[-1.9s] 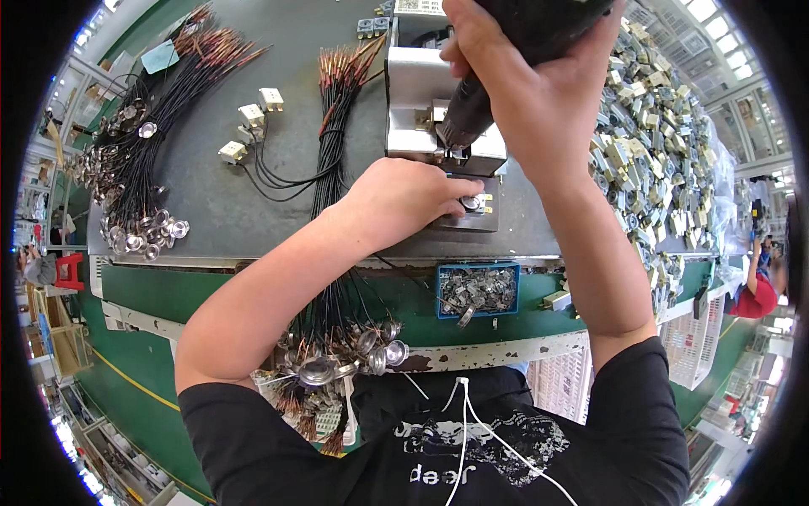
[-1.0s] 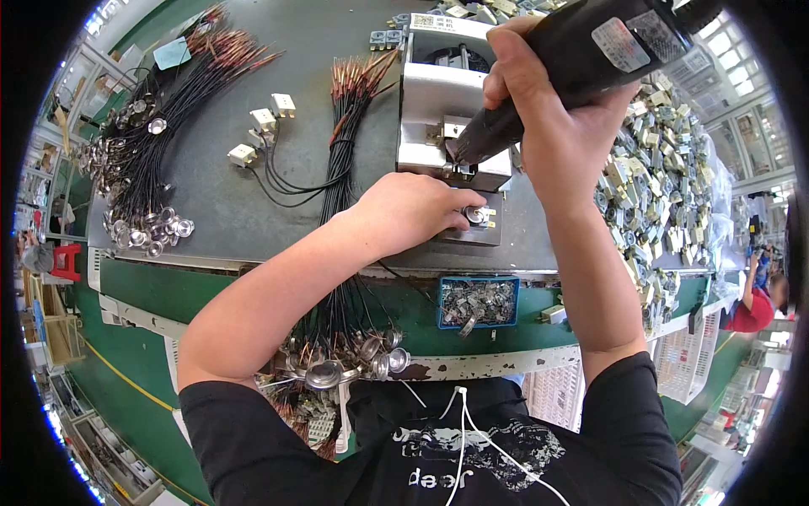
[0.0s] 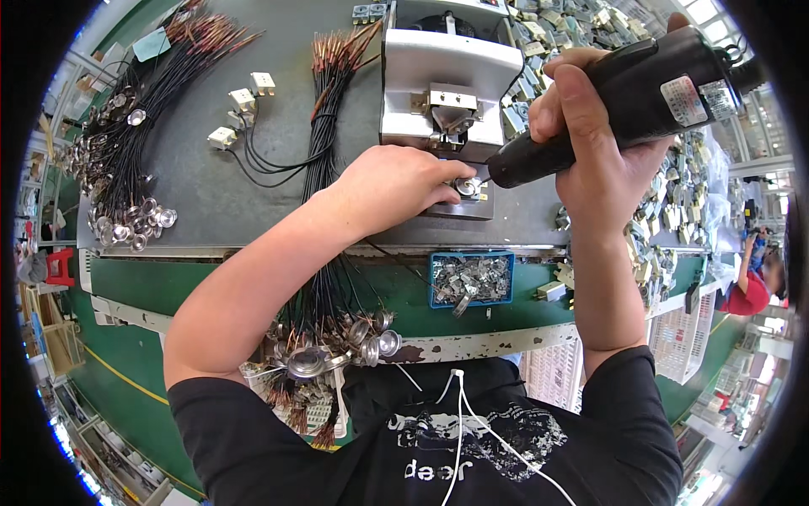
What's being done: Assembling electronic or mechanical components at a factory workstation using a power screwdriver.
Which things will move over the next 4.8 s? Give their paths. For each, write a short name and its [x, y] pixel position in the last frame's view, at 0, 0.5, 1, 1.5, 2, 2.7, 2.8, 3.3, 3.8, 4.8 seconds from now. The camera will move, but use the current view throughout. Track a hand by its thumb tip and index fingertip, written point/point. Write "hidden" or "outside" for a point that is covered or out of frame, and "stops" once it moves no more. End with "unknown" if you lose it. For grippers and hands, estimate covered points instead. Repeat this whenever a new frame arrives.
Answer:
black electric screwdriver: [613, 104] [593, 107] [603, 115] [569, 99] [672, 160] [583, 41] [580, 38] [574, 33] [654, 106] [657, 147]
left hand: [453, 199]/[462, 176] [454, 201]/[463, 178] [447, 199]/[459, 178] [443, 193]/[452, 172] [446, 288]/[449, 285] [455, 280]/[469, 275] [452, 282]/[462, 275] [467, 284]/[471, 271] [441, 197]/[447, 194] [463, 202]/[458, 179]
right hand: [569, 78]/[657, 24] [539, 88]/[637, 31] [513, 102]/[528, 97] [491, 104]/[541, 58] [717, 135]/[733, 69] [513, 7]/outside [508, 8]/outside [501, 8]/outside [593, 67]/[602, 41] [658, 123]/[711, 65]

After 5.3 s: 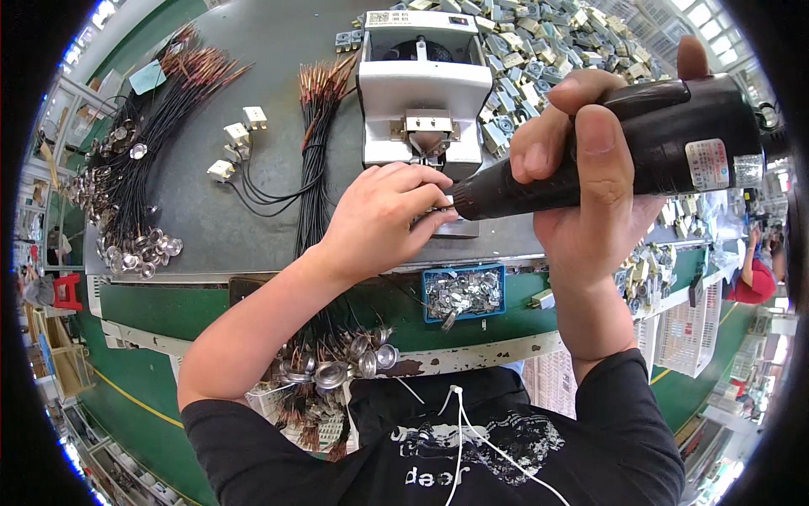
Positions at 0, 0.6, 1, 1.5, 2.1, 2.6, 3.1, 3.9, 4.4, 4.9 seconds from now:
black electric screwdriver: [613, 148] [611, 142] [611, 145] [610, 140] [609, 141] [588, 126] [469, 81] [504, 100] [606, 97] [583, 77]
left hand: [438, 222]/[427, 208] [445, 215]/[438, 207] [447, 219]/[439, 209] [447, 217]/[440, 208] [451, 225]/[446, 209] [425, 222]/[427, 217] [421, 221]/[423, 215] [433, 218]/[419, 197] [444, 228]/[458, 198] [418, 215]/[441, 193]
right hand: [605, 121]/[679, 38] [586, 119]/[667, 29] [566, 114]/[661, 18] [548, 128]/[583, 60] [567, 119]/[655, 19] [501, 96]/[623, 17] [406, 94]/[437, 49] [413, 135]/[421, 121] [575, 55]/[574, 33] [629, 60]/[615, 30]

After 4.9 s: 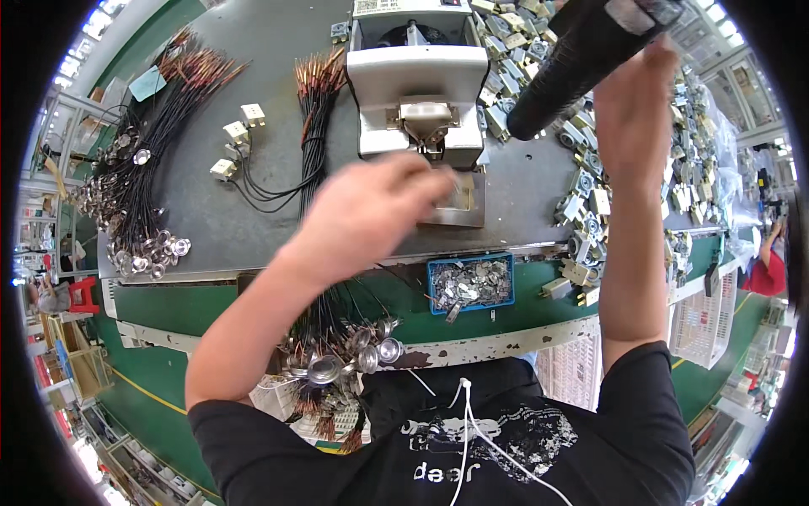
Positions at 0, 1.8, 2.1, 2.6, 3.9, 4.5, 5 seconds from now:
black electric screwdriver: [588, 53] [550, 45] stops
thermostat housing with metal cap and black lead: [442, 196] [242, 133] stops
black capillary lead with round metal cap: hidden [373, 264] [373, 264] [373, 264] [499, 241] [484, 190] [469, 225]
left hand: [421, 206]/[445, 182] [314, 159]/[314, 141] [318, 163]/[316, 145] [337, 241]/[334, 228] [451, 206]/[450, 191] [420, 229]/[433, 212] [432, 241]/[422, 226]
right hand: [637, 34]/[621, 3] [468, 211]/[464, 188] [470, 214]/[460, 188] [477, 254]/[458, 230] [494, 258]/[501, 225] [499, 187]/[481, 163] [469, 244]/[460, 204]

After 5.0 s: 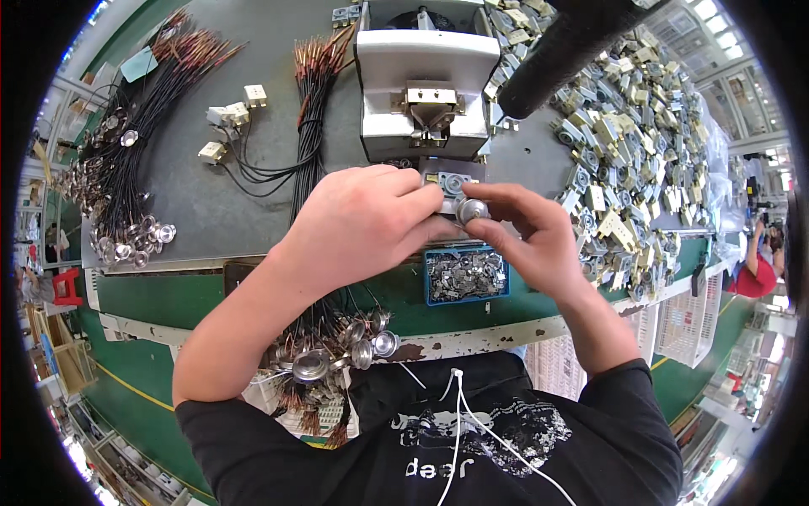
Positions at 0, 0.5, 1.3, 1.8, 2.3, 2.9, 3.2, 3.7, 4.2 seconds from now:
black electric screwdriver: [562, 48] [562, 48] [611, 91] [562, 33] [507, 16] [594, 95] [586, 95] stops
black capillary lead with round metal cap: [470, 213] [457, 231] [449, 186] stops
left hand: [430, 228]/[421, 213] [427, 243]/[442, 211] [432, 194]/[450, 173] [440, 199]/[451, 175] [438, 197]/[452, 175] [441, 199]/[449, 175] [438, 197]/[447, 173] [436, 197]/[446, 175] [431, 200]/[444, 175]
right hand: [468, 232]/[458, 192] [537, 174]/[535, 128] [537, 2]/outside outside outside [534, 61]/[529, 55] [522, 71]/[524, 63] [495, 95]/[503, 90] [509, 105]/[503, 85]

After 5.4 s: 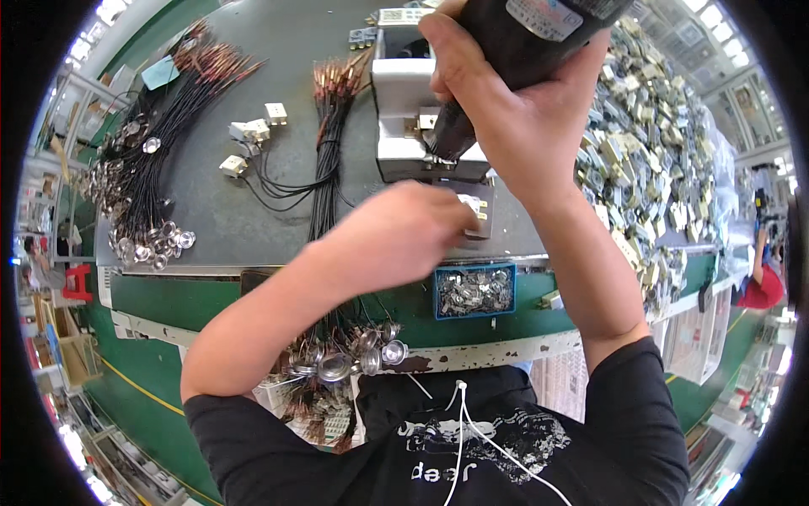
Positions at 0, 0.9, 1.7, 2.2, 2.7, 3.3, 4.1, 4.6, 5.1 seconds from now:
black electric screwdriver: [512, 44] [540, 104] [527, 103] [547, 112] [626, 95] [563, 69] stops
grey and cream thermostat housing: [473, 209] [473, 209] [473, 209] [473, 209] [463, 225] [256, 117] stops
grey and cream thermostat housing: hidden hidden hidden hidden hidden [577, 151] [489, 215] [455, 204] [459, 202]
left hand: [455, 244]/[458, 236] [435, 218]/[432, 212] [446, 217]/[435, 192] [439, 220]/[436, 194] [444, 243]/[464, 221] [324, 167]/[322, 152] [363, 184]/[363, 173] [348, 184]/[360, 169] [382, 202]/[394, 167]
right hand: [421, 42]/outside [460, 120]/[536, 43] [421, 188]/[523, 141] [446, 125]/[454, 98] [611, 67]/[653, 41] [580, 164]/[579, 136] [494, 231]/[488, 194] [471, 221]/[464, 202] [418, 206]/[414, 187]

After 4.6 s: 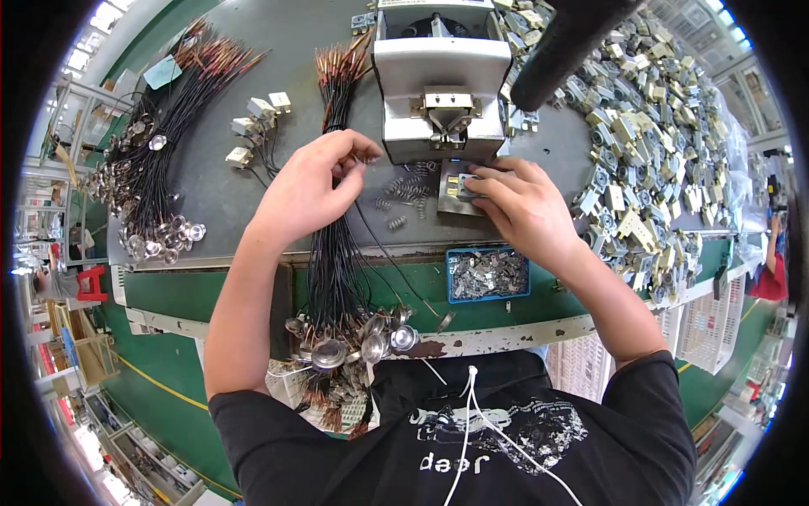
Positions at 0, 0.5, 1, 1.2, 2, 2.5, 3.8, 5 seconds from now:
black capillary lead with round metal cap: [444, 320] [444, 320] [444, 320] [444, 320] [498, 213] [503, 231] [501, 184] [486, 170]
left hand: [357, 169]/[368, 154] [392, 185]/[402, 150] [374, 167]/[411, 135] [319, 162]/[327, 138] [388, 208]/[388, 193] [461, 185]/[460, 173] [434, 214]/[445, 202] [460, 191]/[481, 157]
right hand: [483, 203]/[475, 184] [428, 188]/[423, 169] [416, 145]/[414, 167] [417, 211]/[433, 193] [493, 219]/[499, 186] [484, 252]/[478, 228] [514, 179]/[493, 161] [638, 133]/[645, 72]

